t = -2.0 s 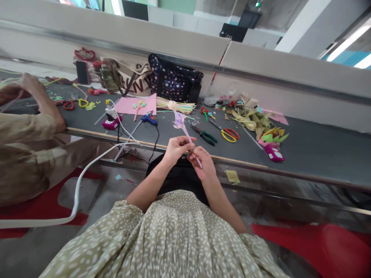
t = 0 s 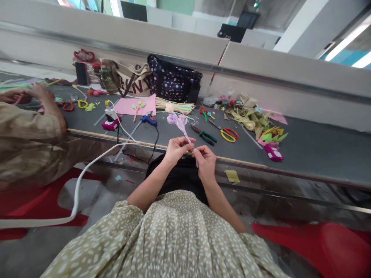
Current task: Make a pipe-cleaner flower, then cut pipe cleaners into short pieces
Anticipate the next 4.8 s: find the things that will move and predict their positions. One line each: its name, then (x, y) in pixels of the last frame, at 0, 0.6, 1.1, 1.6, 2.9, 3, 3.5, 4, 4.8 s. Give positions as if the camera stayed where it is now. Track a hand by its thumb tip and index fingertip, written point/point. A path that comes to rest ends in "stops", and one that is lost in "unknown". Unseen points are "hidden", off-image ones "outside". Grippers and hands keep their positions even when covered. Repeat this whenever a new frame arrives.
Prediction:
purple and cream pipe-cleaner flower: (183, 128) (181, 128) (182, 129) (182, 128) (183, 129) (184, 129) (185, 131) (187, 134) (186, 135)
left hand: (196, 145)/(195, 142) (196, 145)/(195, 142) (195, 144)/(194, 140) (195, 145)/(194, 141) (194, 145)/(194, 142) (193, 143)/(193, 141) (189, 144)/(191, 143) (188, 144)/(187, 142) (187, 136)/(184, 138)
right hand: (195, 149)/(196, 153) (195, 149)/(197, 153) (195, 150)/(194, 153) (194, 149)/(196, 155) (193, 150)/(193, 153) (193, 151)/(191, 154) (196, 146)/(194, 145) (188, 140)/(188, 140) (198, 135)/(200, 132)

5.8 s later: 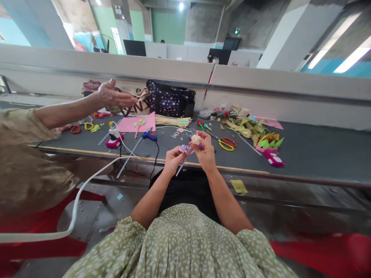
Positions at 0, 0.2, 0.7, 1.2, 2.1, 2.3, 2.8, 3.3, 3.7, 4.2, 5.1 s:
purple and cream pipe-cleaner flower: (189, 150) (191, 149) (204, 149) (205, 148) (212, 147) (211, 147) (201, 149) (198, 149) (197, 151) (193, 153) (194, 155)
left hand: (189, 152)/(187, 155) (191, 155)/(189, 155) (199, 163)/(197, 164) (200, 165)/(198, 166) (200, 177)/(199, 177) (196, 180)/(195, 180) (200, 167)/(198, 167) (197, 165)/(196, 167) (198, 166)/(196, 167) (194, 156)/(192, 158) (194, 160)/(193, 159)
right hand: (191, 144)/(190, 143) (193, 142)/(193, 141) (214, 145)/(216, 140) (201, 155)/(200, 157) (208, 152)/(208, 153) (208, 151)/(208, 153) (198, 156)/(198, 157) (196, 158)/(195, 158) (195, 159)/(194, 158) (191, 162)/(190, 163) (202, 155)/(200, 158)

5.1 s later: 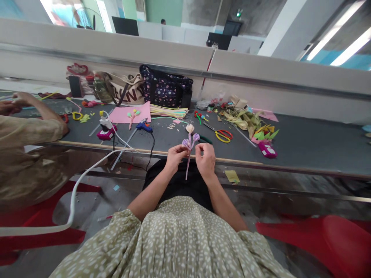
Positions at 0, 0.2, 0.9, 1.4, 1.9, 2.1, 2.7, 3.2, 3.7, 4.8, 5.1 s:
purple and cream pipe-cleaner flower: (190, 147) (189, 147) (191, 146) (195, 150) (195, 150) (195, 148) (173, 142) (172, 140) (171, 139) stops
green-handled pliers: (201, 139) (201, 139) (201, 139) (201, 139) (201, 139) (201, 139) (198, 137) (199, 144) (191, 157) (185, 160) (183, 161)
left hand: (190, 152)/(190, 150) (190, 151)/(189, 149) (191, 153)/(190, 152) (192, 155)/(190, 153) (192, 155)/(190, 154) (187, 151)/(187, 152) (176, 144)/(172, 145) (173, 144)/(168, 143) stops
right hand: (198, 146)/(197, 150) (219, 148)/(215, 154) (192, 151)/(192, 149) (194, 153)/(194, 150) (194, 152)/(195, 152) (195, 152)/(196, 150) (199, 141)/(202, 135) (201, 143)/(201, 146) (194, 169)/(195, 155) (187, 171)/(187, 168) (188, 172)/(185, 167)

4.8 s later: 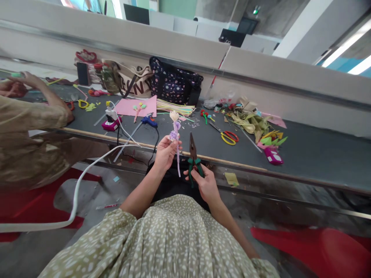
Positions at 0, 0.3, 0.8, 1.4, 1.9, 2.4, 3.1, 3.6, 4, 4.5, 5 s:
purple and cream pipe-cleaner flower: (176, 137) (176, 136) (176, 136) (177, 136) (177, 136) (176, 136) (172, 135) (171, 135) (172, 135) (171, 134) (169, 132)
green-handled pliers: (194, 160) (192, 161) (187, 164) stops
left hand: (179, 142)/(174, 140) (178, 141)/(173, 139) (179, 142)/(174, 140) (179, 143)/(174, 140) (177, 143)/(173, 142) (176, 143)/(172, 142) (171, 136)/(170, 137) (174, 140)/(168, 139) (175, 141)/(169, 139) (176, 142)/(170, 140) (172, 138)/(168, 136)
right hand: (191, 170)/(191, 168) (192, 171)/(189, 166) (189, 176)/(180, 170) (189, 176)/(180, 171) (188, 176)/(181, 170) (187, 175)/(183, 171) (189, 180)/(184, 176) (186, 178)/(178, 171) stops

